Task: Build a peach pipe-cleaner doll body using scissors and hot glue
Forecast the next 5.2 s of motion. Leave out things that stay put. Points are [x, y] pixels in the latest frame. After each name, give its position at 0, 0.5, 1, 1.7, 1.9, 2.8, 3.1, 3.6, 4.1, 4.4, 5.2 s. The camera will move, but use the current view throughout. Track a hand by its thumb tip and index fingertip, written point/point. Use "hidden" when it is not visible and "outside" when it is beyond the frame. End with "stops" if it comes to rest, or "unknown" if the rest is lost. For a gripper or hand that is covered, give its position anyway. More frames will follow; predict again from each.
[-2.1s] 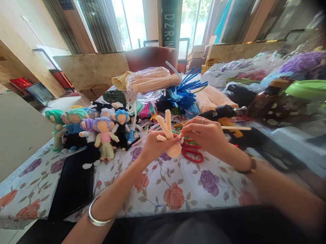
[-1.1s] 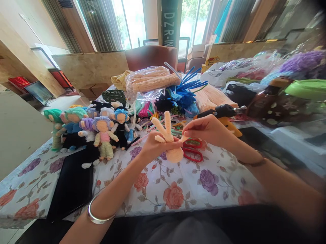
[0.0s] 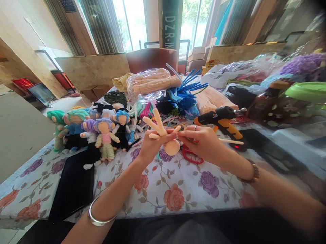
peach pipe-cleaner doll body: [165, 136] [166, 137] [166, 137] [170, 140] [170, 140] [167, 137] [169, 140] [169, 142] [166, 139] [164, 136] [166, 139]
peach pipe cleaner strand: [221, 140] [223, 132] [222, 127] [186, 137] [184, 135] [227, 140] [228, 130] [185, 139] [181, 136] [179, 132] [178, 135]
left hand: [176, 135]/[175, 132] [177, 135]/[175, 135] [176, 134]/[177, 136] [183, 143]/[181, 142] [182, 140]/[180, 139] [179, 138]/[177, 137] [183, 142]/[181, 141] [184, 144]/[181, 143] [181, 139]/[177, 139] [178, 135]/[176, 136] [182, 141]/[176, 132]
right hand: [180, 137]/[176, 139] [186, 135]/[178, 136] [184, 134]/[180, 137] [186, 133]/[184, 135] [182, 136]/[181, 141] [185, 137]/[183, 141] [186, 132]/[184, 137] [182, 135]/[183, 139] [177, 136]/[184, 146] [177, 136]/[175, 136] [180, 132]/[178, 137]

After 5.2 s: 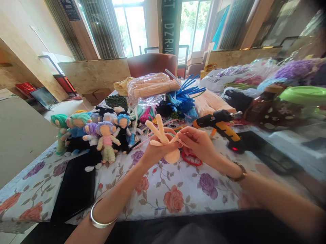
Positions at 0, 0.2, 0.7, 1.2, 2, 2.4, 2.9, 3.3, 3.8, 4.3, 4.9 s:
peach pipe cleaner strand: [177, 138] [177, 137] [178, 136] [180, 135] [221, 144] [222, 140] [219, 127] [184, 144] [181, 141] [177, 137] [217, 141]
left hand: [182, 143]/[176, 135] [181, 143]/[175, 135] [181, 140]/[175, 136] [180, 138]/[178, 141] [178, 135]/[175, 140] [176, 135]/[176, 137] [181, 141]/[179, 143] [184, 148]/[181, 150] [183, 143]/[180, 145] [178, 137]/[176, 135] [180, 141]/[177, 142]
right hand: [179, 135]/[178, 140] [178, 135]/[179, 141] [178, 136]/[179, 141] [179, 136]/[182, 140] [181, 139]/[180, 144] [183, 135]/[182, 138] [185, 135]/[182, 139] [183, 134]/[183, 141] [178, 141]/[178, 144] [177, 139]/[176, 145] [183, 139]/[179, 144]

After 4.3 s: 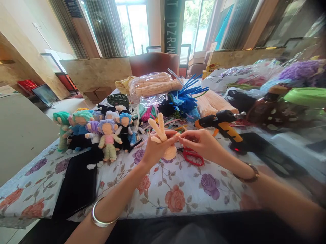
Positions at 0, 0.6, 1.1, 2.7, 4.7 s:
peach pipe-cleaner doll body: [164, 139] [165, 141] [170, 145] [165, 141] [160, 138]
peach pipe cleaner strand: [179, 136] [220, 141] [185, 145] [181, 138] [189, 142]
black and orange hot glue gun: [220, 121] [220, 121] [220, 121] [220, 121] [212, 123]
left hand: [180, 136]/[178, 135] [182, 141]/[179, 142] [186, 149]/[183, 148] [181, 139]/[179, 136] [174, 133]/[172, 133]
right hand: [179, 139]/[178, 144] [185, 139]/[181, 144] [184, 140]/[184, 142] [177, 136]/[180, 141] [202, 134]/[205, 138]

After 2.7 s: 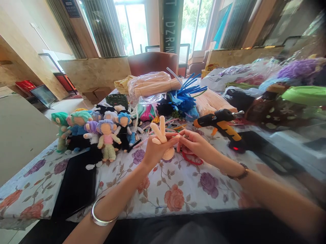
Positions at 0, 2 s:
peach pipe cleaner strand: [179, 137] [188, 142]
black and orange hot glue gun: [219, 119] [210, 122]
left hand: [179, 138]/[177, 135] [173, 133]/[171, 133]
right hand: [176, 136]/[179, 141] [201, 133]/[203, 138]

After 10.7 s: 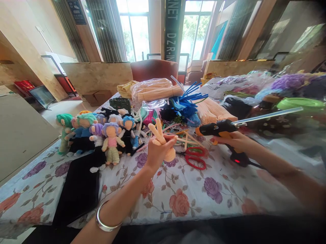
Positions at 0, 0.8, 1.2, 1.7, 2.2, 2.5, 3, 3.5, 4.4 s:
black and orange hot glue gun: [222, 130] [213, 131] [213, 131] [215, 131] [215, 131] [215, 131] [215, 132] [215, 131] hidden
right hand: [213, 139]/[212, 136] [205, 141]/[204, 141] [206, 142]/[206, 143] [207, 141]/[210, 145] [206, 141]/[209, 144] [206, 142]/[209, 144] [206, 142]/[211, 145] [206, 142]/[212, 147] unknown

